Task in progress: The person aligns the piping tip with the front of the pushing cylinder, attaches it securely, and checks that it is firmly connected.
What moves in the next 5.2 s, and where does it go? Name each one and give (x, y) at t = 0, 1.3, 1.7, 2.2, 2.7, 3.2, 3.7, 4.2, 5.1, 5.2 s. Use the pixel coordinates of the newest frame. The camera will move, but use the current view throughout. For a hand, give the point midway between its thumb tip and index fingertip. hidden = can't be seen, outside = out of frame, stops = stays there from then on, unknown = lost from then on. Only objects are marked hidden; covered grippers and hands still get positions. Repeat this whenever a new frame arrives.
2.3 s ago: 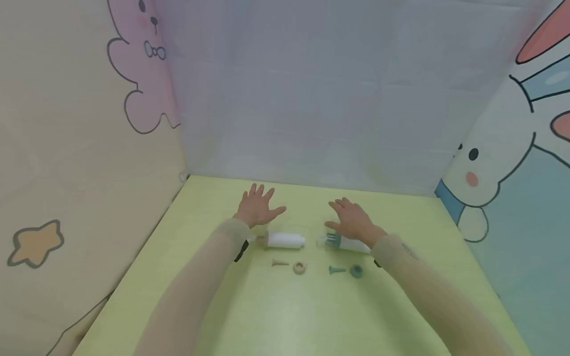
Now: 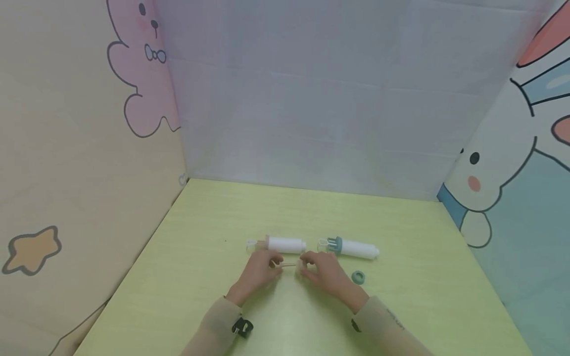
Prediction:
pink piping tip: (287, 265) (304, 262) (307, 262) (308, 262) (308, 262) (309, 261) (311, 260) (315, 261) stops
left hand: (280, 266) (299, 262) (299, 262) (299, 262) (301, 261) (303, 260) (304, 259) (295, 246) (282, 245) (282, 246)

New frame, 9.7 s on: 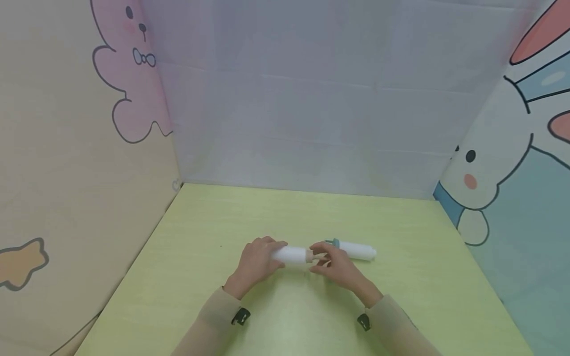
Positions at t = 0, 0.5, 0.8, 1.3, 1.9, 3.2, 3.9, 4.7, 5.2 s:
white piping cylinder with pink plunger cap: (281, 255) (283, 255) (283, 255) (282, 255) (282, 255) (278, 254) (268, 250) stops
pink piping tip: (318, 256) (319, 258) (318, 258) (317, 257) (318, 257) hidden (301, 253) hidden hidden
pink coupler ring: (309, 256) (310, 256) (310, 257) (308, 256) (309, 256) (305, 255) (294, 252) stops
left hand: (284, 256) (285, 256) (285, 256) (284, 256) (284, 256) (280, 255) (269, 250) stops
right hand: (308, 259) (307, 257) (307, 256) (307, 258) (305, 258) (301, 256) (290, 251) stops

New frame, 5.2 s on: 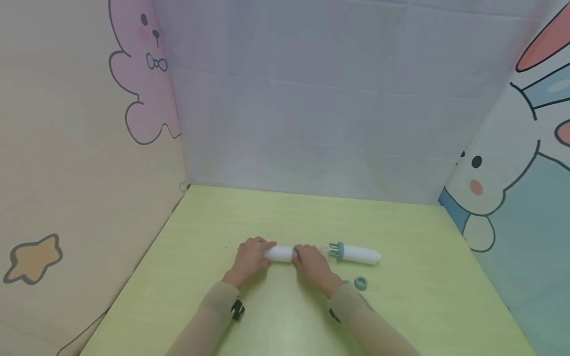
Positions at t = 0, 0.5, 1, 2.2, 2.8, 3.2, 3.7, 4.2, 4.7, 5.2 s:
teal piping tip: hidden (341, 282) (341, 282) (341, 282) (341, 282) (340, 282) (341, 280) (340, 279) (335, 276) (333, 271)
teal coupler ring: (361, 283) (361, 283) (361, 283) hidden hidden (357, 281) (357, 281) (358, 280) (348, 275) (341, 270)
left hand: (271, 253) (272, 250) (273, 247) (325, 268) (335, 280) (333, 283) (334, 286) (331, 284) (326, 277) (327, 272)
right hand: (293, 256) (293, 257) (296, 254) (335, 256) (347, 272) (352, 281) (354, 284) (355, 284) (344, 275) (337, 270)

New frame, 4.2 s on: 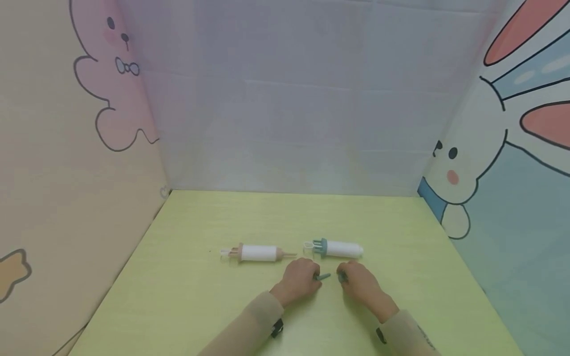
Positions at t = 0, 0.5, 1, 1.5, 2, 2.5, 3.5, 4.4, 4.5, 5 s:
teal piping tip: (323, 277) (318, 274) (315, 269) (321, 269) (321, 269) (324, 271) (327, 273) (336, 275) (339, 274) (352, 277)
teal coupler ring: (342, 276) (333, 271) (326, 267) (322, 268) (320, 268) (320, 268) (322, 270) (329, 272) (331, 272) (343, 272)
left hand: (317, 281) (312, 275) (312, 270) (317, 269) (316, 268) (315, 269) (320, 271) (325, 272) (326, 270) (333, 252)
right hand: (340, 280) (329, 271) (322, 267) (318, 269) (316, 271) (316, 269) (316, 272) (323, 273) (326, 271) (339, 273)

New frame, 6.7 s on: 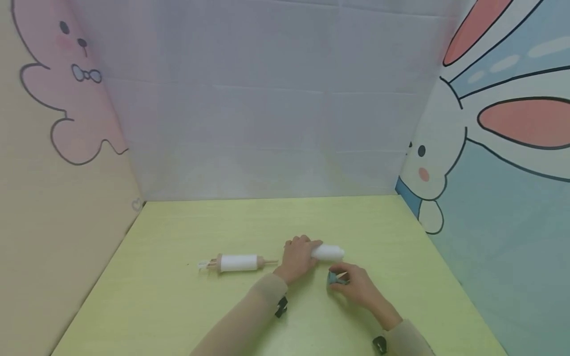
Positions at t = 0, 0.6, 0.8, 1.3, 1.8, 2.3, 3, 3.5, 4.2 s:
white piping cylinder with teal plunger cap: (319, 252) (296, 249) (289, 253) (280, 261) (283, 270) stops
teal piping tip: (339, 281) (334, 276) (330, 275) (323, 271) (321, 271) (323, 272) stops
teal coupler ring: (332, 278) (327, 274) (323, 271) (316, 268) stops
left hand: (319, 250) (298, 250) (291, 254) (282, 262) (285, 270) stops
right hand: (328, 278) (322, 274) (319, 272) (312, 270) (308, 272) (311, 274) (312, 272) (313, 265) (312, 271)

